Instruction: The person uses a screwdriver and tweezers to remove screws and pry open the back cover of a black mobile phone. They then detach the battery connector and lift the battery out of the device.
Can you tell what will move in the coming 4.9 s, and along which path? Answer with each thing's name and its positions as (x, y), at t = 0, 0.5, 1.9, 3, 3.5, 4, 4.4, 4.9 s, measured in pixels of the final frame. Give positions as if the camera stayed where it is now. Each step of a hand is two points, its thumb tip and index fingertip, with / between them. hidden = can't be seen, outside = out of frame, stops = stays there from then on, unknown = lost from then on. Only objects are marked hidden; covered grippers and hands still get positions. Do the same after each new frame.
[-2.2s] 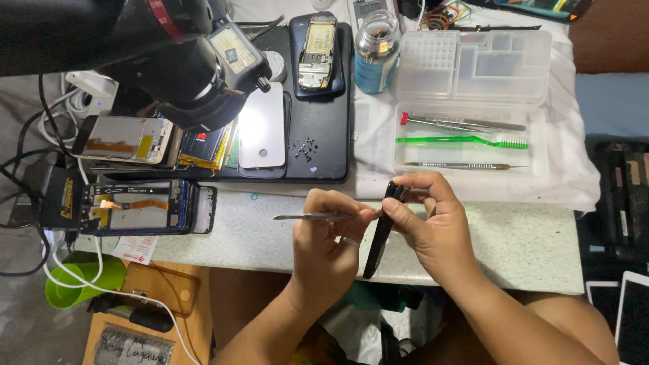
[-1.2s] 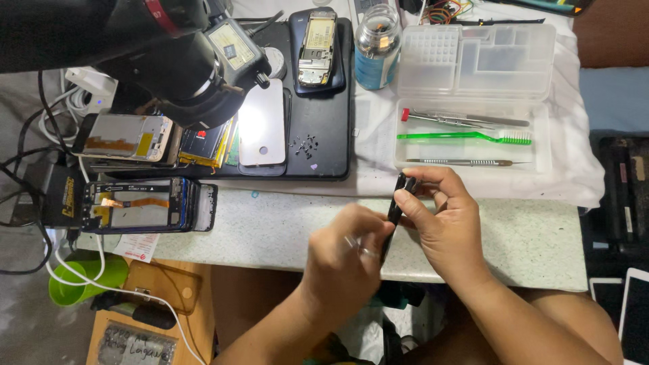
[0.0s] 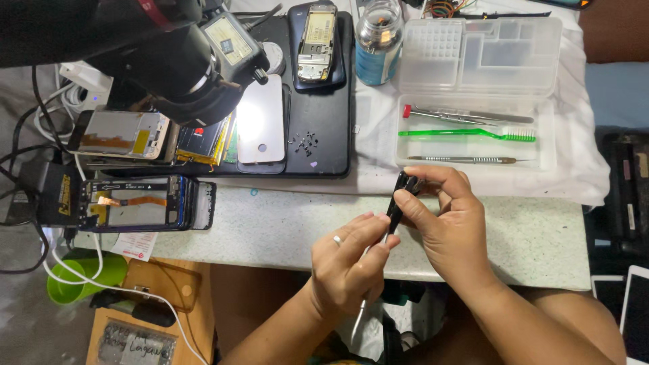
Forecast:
black mobile phone: (396, 213) (391, 224) (389, 227) (392, 225) (391, 217) (390, 209) (390, 209) (409, 211)
thin metal pry tool: (369, 287) (326, 215) (349, 200) (328, 221) (390, 267) (324, 224) (327, 225) (354, 199)
left hand: (385, 241)/(380, 241) (373, 214)/(356, 208) (384, 205)/(370, 204) (374, 221)/(359, 217) (382, 250)/(385, 249) (366, 232)/(353, 226) (347, 229)/(345, 224) (370, 212)/(372, 204)
right hand: (400, 197)/(409, 174) (398, 200)/(406, 177) (392, 203)/(398, 180) (389, 200)/(395, 177) (390, 201)/(389, 182) (406, 191)/(409, 171) (407, 223)/(429, 196) (399, 231)/(392, 208)

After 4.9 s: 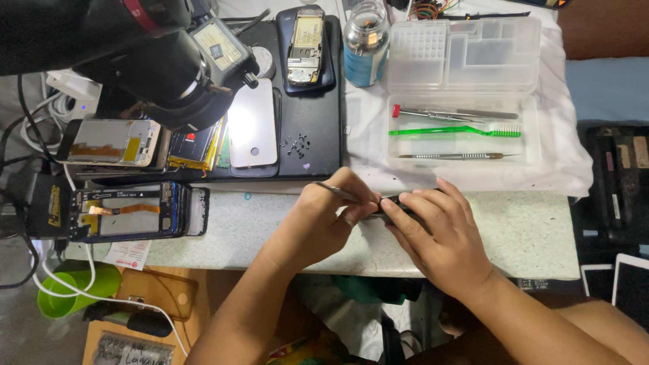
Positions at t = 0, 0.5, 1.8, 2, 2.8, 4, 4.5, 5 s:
black mobile phone: (402, 206) (401, 203) (381, 211) (382, 213) (380, 218) (383, 219) (385, 222) (394, 223)
thin metal pry tool: (348, 196) (302, 196) (290, 199) (296, 201) (252, 221) (267, 238) (283, 222) (265, 213)
black plastic phone back frame: hidden (405, 207) (437, 245) (454, 255) (278, 180) (252, 124) stops
left hand: (364, 208)/(365, 199) (343, 202)/(329, 195) (326, 207)/(308, 198) (331, 211)/(316, 203) (278, 202)/(273, 198) (260, 227)/(301, 225) (308, 214)/(308, 203) (282, 211)/(295, 217)
right hand: (393, 226)/(385, 203) (395, 223)/(394, 215) (473, 271)/(457, 258) (493, 263)/(487, 254) (394, 232)/(398, 198) (385, 253)/(385, 193) (410, 258)/(408, 197) (415, 246)/(428, 211)

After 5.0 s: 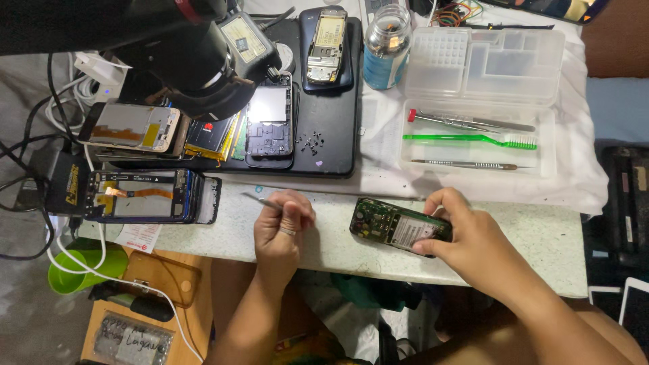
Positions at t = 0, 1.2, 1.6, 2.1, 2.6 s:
black mobile phone: (400, 227) (388, 222) stops
thin metal pry tool: (276, 207) (327, 228) (353, 242) (362, 241) (355, 231)
left hand: (293, 206)/(304, 212) (350, 219)/(347, 207) (346, 226)/(354, 208) (351, 223)/(353, 212) (353, 221)/(356, 210)
right hand: (420, 250)/(435, 216) (400, 208)/(386, 194) (393, 212)/(381, 200) stops

